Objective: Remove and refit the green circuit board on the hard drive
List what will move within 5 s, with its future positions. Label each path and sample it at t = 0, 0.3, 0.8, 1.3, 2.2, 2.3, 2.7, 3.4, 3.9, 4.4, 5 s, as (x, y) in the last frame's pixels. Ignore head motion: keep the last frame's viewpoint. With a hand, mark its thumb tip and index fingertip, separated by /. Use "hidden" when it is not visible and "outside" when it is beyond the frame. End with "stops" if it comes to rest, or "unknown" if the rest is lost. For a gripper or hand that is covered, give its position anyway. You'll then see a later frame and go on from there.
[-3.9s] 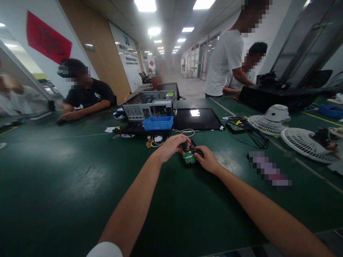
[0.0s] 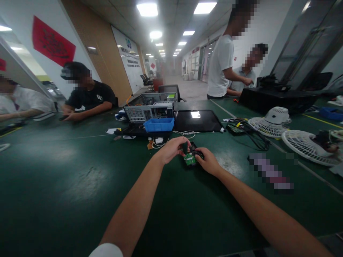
small screwdriver with dark green handle: (185, 148) (185, 148) (185, 148) (186, 148) (185, 149) (185, 149) (186, 149) (185, 148) (147, 137) (131, 157) (135, 155)
left hand: (187, 140)/(191, 144) (189, 140)/(192, 144) (187, 140)/(188, 142) (188, 141)/(192, 143) (189, 142)/(193, 145) (189, 142)/(192, 144) (190, 142)/(191, 144) (188, 139)/(191, 142) (155, 140)/(153, 140) (151, 152)/(147, 149) (152, 151)/(151, 149)

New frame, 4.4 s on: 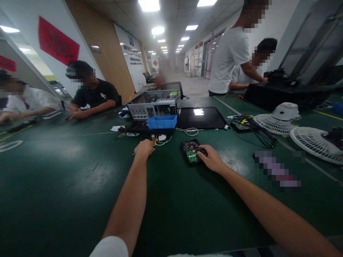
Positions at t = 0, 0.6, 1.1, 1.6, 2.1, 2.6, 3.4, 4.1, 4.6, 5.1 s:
left hand: (154, 150)/(150, 147) (155, 148)/(155, 146) (189, 149)/(189, 150) (190, 150)/(189, 151) (190, 150)/(189, 152) (189, 151)/(189, 153) (188, 150)/(188, 152) stops

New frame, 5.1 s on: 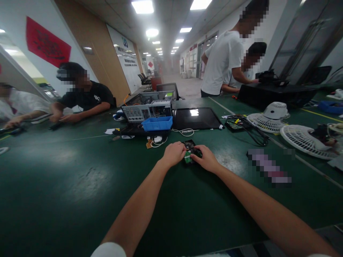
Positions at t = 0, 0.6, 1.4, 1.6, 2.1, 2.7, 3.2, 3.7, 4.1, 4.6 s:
left hand: (186, 150)/(185, 150) (186, 150)/(185, 151) (184, 147)/(183, 148) (182, 147)/(179, 144) (178, 141)/(175, 137) (183, 141)/(183, 133) (184, 141)/(183, 134) (183, 141)/(183, 134) (183, 142)/(183, 134) (184, 142)/(186, 137)

